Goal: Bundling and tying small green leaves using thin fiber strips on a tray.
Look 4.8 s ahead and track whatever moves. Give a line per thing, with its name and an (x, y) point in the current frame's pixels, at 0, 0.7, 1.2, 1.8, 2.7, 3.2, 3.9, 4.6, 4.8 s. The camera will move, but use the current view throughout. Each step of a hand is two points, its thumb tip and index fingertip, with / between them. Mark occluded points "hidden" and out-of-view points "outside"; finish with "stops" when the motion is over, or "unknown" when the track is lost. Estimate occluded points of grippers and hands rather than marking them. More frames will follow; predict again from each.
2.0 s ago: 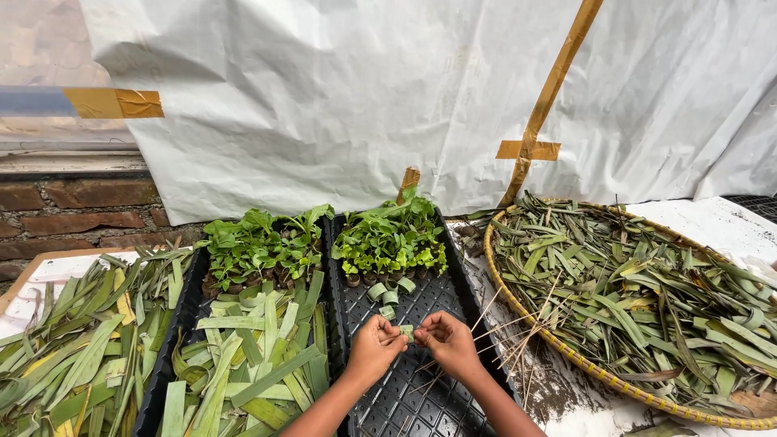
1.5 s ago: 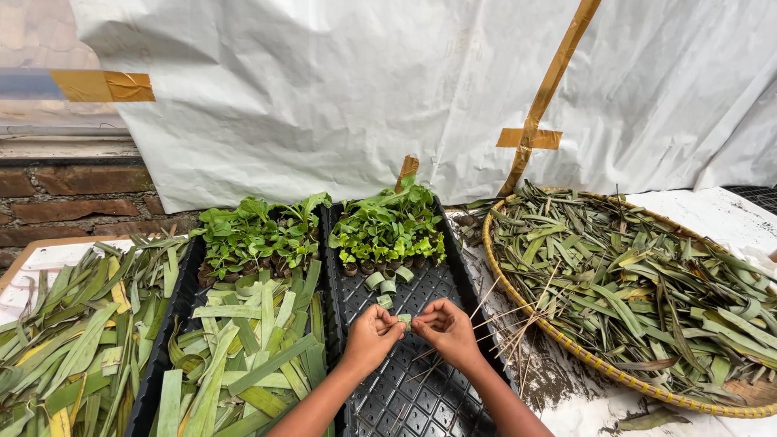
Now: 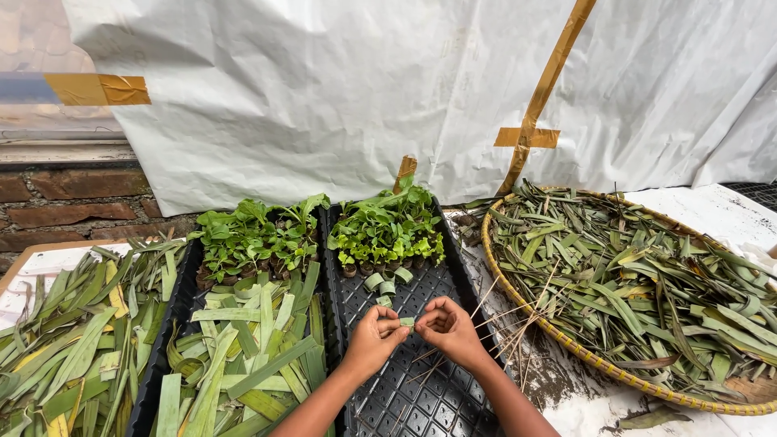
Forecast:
small rolled green leaf ring: (407, 322) (406, 324) (389, 286) (369, 302) stops
green leaf strip: hidden hidden hidden hidden (352, 361) (408, 342) (415, 336) (412, 336) (411, 331)
left hand: (407, 332)/(397, 319) (404, 327)/(384, 320) (390, 301)/(392, 270) (350, 296)/(347, 293) (360, 351)/(350, 313) (403, 356)/(396, 318) (396, 345)/(408, 324) (395, 338)/(401, 330) (405, 344)/(390, 316)
right hand: (416, 329)/(425, 314) (426, 314)/(427, 309) (430, 315)/(428, 315) (421, 331)/(416, 326) (391, 346)/(389, 336) (417, 323)/(411, 311) (415, 335)/(405, 334) (411, 337)/(408, 324) (412, 333)/(412, 315)

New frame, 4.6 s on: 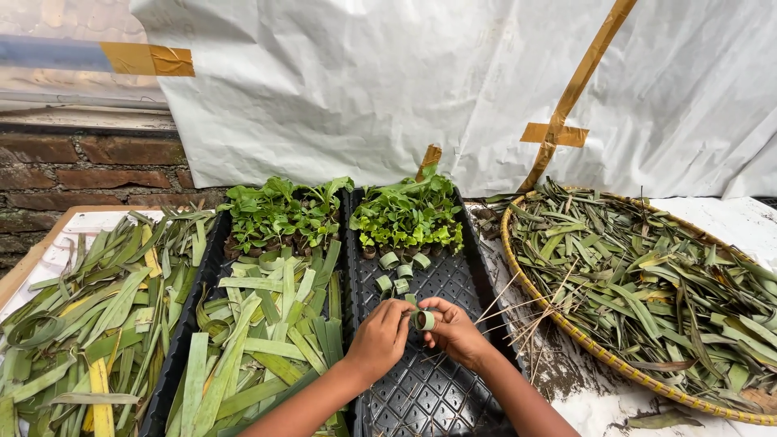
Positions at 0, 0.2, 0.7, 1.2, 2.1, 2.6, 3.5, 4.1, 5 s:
left hand: (406, 319)/(412, 312) (415, 326)/(402, 298) (418, 323)/(407, 297) (418, 325)/(411, 303) (407, 327)/(410, 324) (406, 326)/(408, 323) (407, 317)/(390, 290) (418, 319)/(402, 290) (414, 313)/(401, 296)
right hand: (421, 321)/(419, 308) (422, 316)/(423, 300) (418, 322)/(427, 306) (417, 324)/(423, 310) (422, 325)/(416, 329) (415, 337)/(415, 337) (419, 321)/(425, 331) (417, 322)/(422, 324) (523, 298)/(518, 295)

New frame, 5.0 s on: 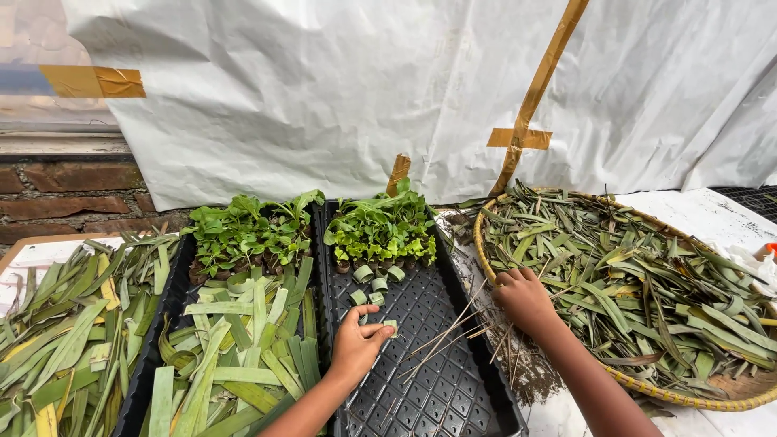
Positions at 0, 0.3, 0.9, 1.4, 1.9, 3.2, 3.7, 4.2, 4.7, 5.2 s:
left hand: (393, 329)/(379, 312) (394, 331)/(381, 314) (393, 330)/(385, 320) (396, 328)/(388, 322) stops
right hand: (502, 304)/(497, 302) (524, 297)/(517, 296) (490, 287)/(484, 281) (524, 301)/(484, 294) (533, 351)/(551, 363) (512, 308)/(511, 312) (508, 311)/(502, 311) (528, 342)/(545, 367) (532, 337)/(536, 358) (457, 330)/(444, 299)

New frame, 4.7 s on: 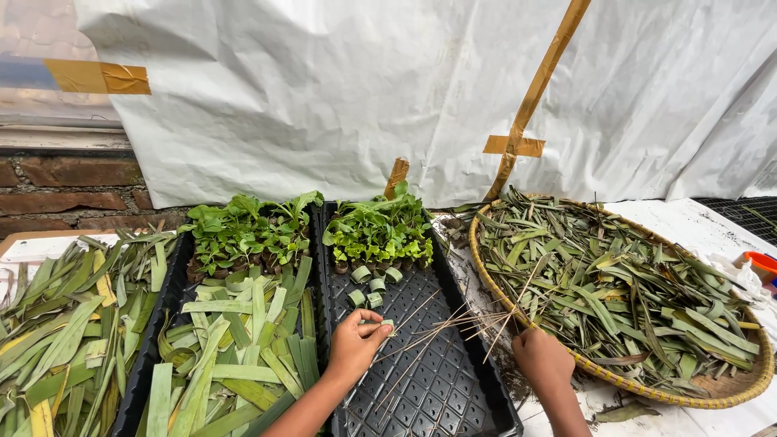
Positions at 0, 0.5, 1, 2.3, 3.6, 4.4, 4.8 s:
green leaf strip: (387, 325) (391, 326) (395, 341) (385, 319) (392, 329) (395, 336) (397, 335)
short thin fiber stick: hidden (411, 307) hidden (426, 299) (421, 304) stops
left hand: (390, 328)/(383, 323) (395, 327)/(387, 326) (397, 339)/(389, 335) (387, 324)/(371, 317) (392, 334)/(386, 323) (396, 343)/(387, 319) (397, 344)/(390, 330)
right hand: (523, 341)/(526, 360) (451, 331)/(439, 301) (387, 298)/(384, 298) (397, 320)/(406, 311) (398, 326)/(421, 319) (404, 334)/(425, 324) (404, 336)/(420, 324)

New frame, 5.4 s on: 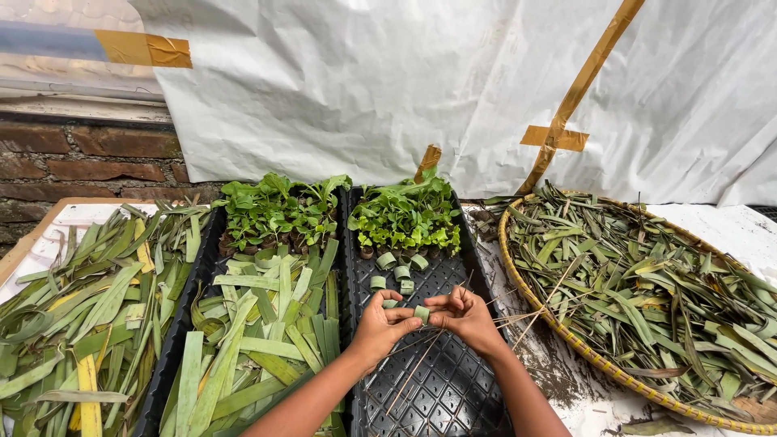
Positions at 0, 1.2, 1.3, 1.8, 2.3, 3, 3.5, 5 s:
green leaf strip: (421, 313) (418, 312) (418, 310) (408, 308) stops
short thin fiber stick: (459, 291) (449, 292) (450, 293) (449, 291) (450, 308) (443, 325) (426, 330) (444, 309)
left hand: (418, 322)/(402, 300) (417, 317)/(402, 304) (420, 320)/(405, 308) (409, 311)/(391, 302) (408, 311)/(389, 304) stops
right hand: (433, 319)/(458, 309) (418, 323)/(446, 311) (421, 322)/(449, 309) (452, 292)/(427, 292) (424, 311)/(429, 308) (420, 319)/(427, 320) (412, 320)/(421, 331) (420, 312)/(425, 312)

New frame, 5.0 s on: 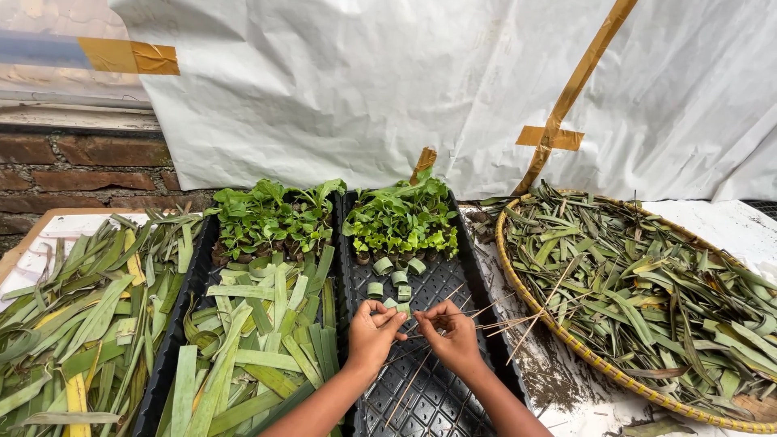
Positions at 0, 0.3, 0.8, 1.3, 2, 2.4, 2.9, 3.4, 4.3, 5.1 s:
short thin fiber stick: (442, 316) (444, 318) (441, 326) (443, 322) (433, 329) (446, 327) (442, 315) (443, 317) (438, 319) (445, 305)
left hand: (404, 317)/(386, 315) (403, 317)/(385, 314) (403, 317)/(386, 315) (406, 318)/(392, 316) (402, 320)/(386, 318) (405, 318)/(385, 312) (405, 316)/(390, 309) (405, 315)/(390, 308) (404, 314)/(389, 308) (410, 315)/(394, 301)
right hand: (418, 319)/(424, 319) (420, 322)/(423, 319) (418, 322)/(417, 316) (415, 322)/(419, 317) (413, 323)/(410, 317) (414, 321)/(414, 318) (415, 316)/(411, 315) (418, 319)/(422, 318) (419, 316)/(425, 309) (430, 308)/(435, 301)

